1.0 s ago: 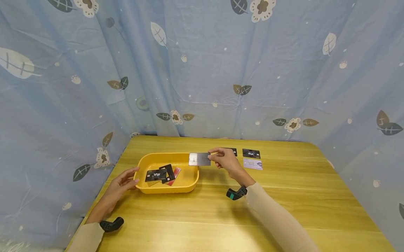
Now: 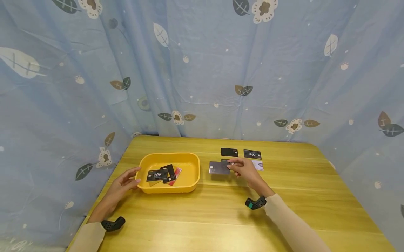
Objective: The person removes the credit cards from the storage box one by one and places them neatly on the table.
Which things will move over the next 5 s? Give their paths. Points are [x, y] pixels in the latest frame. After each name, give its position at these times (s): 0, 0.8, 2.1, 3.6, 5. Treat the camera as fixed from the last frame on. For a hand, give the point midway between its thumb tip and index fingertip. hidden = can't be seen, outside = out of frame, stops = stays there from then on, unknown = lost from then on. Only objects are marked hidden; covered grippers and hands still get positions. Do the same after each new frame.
plain black credit card: [220, 168] [230, 174] [233, 176] [230, 171] [229, 171]
right hand: [226, 164] [236, 170] [237, 172] [232, 172] [212, 160]

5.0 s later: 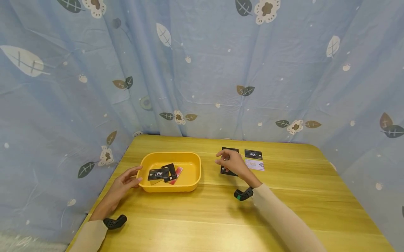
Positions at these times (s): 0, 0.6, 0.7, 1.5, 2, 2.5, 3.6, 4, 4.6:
right hand: [213, 159] [196, 158] [193, 159] [172, 165] [166, 169] [164, 171] [166, 173] [166, 169] [167, 164]

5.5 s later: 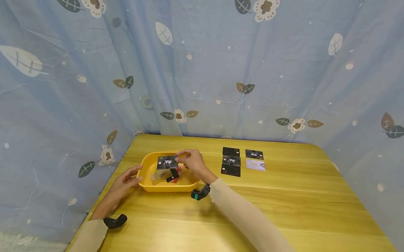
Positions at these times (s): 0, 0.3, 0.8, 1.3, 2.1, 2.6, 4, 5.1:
black VIP card: [167, 162] [175, 160] [186, 158] [196, 158] [211, 160] [222, 162] [249, 173] [258, 177]
right hand: [174, 157] [181, 155] [194, 153] [203, 153] [219, 156] [230, 159] [257, 170] [265, 174]

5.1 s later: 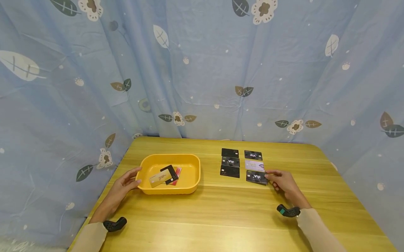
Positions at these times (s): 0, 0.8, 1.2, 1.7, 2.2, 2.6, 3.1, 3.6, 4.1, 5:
right hand: [264, 174] [264, 174] [263, 174] [263, 173] [262, 169] [255, 166] [246, 162] [235, 161] [219, 159] [194, 161]

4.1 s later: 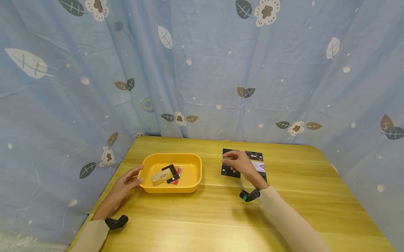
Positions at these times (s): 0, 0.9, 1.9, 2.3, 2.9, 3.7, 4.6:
right hand: [221, 159] [196, 160] [177, 165] [171, 166] [167, 170] [167, 172] [164, 175]

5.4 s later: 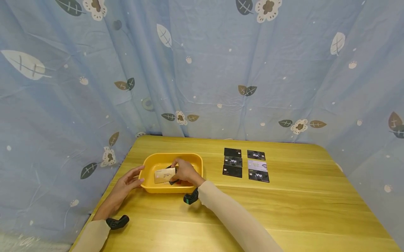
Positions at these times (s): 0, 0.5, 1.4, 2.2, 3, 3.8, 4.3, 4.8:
gold VIP card: [165, 175] [165, 173] [169, 166] [179, 164] [199, 163] [217, 169] [222, 173] [228, 179]
right hand: [169, 175] [169, 169] [173, 162] [185, 159] [207, 159] [226, 166] [230, 170] [235, 175]

